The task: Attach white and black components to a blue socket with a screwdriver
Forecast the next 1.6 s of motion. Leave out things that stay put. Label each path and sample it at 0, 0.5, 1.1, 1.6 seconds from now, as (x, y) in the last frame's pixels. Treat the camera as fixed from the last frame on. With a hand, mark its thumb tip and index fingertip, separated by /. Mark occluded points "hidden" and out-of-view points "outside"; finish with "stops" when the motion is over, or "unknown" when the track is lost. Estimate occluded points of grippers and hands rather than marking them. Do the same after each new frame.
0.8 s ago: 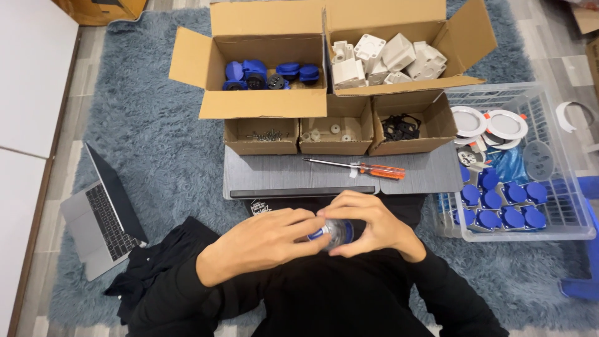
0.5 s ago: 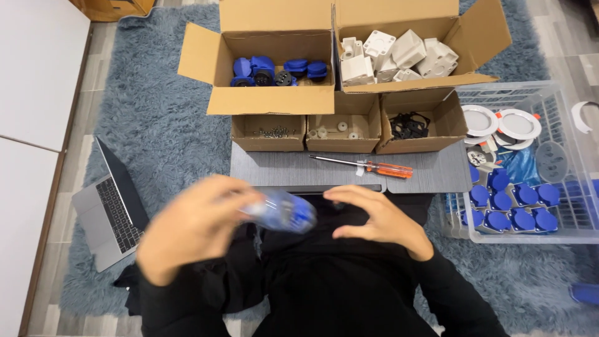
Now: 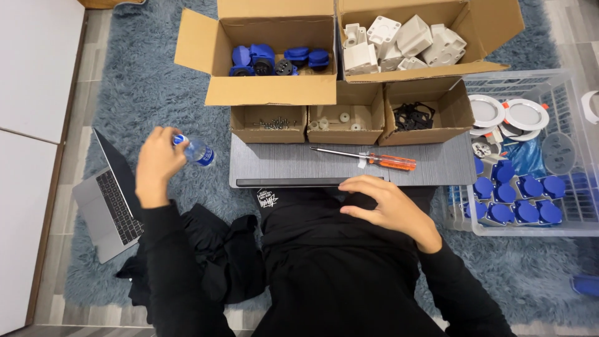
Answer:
left hand: (187, 143)/(179, 137) (200, 137)/(194, 129) (299, 51)/(310, 41) (303, 58)/(307, 44)
right hand: (342, 211)/(339, 190) (344, 209)/(341, 191) (352, 208)/(348, 188) (372, 183)/(372, 164)

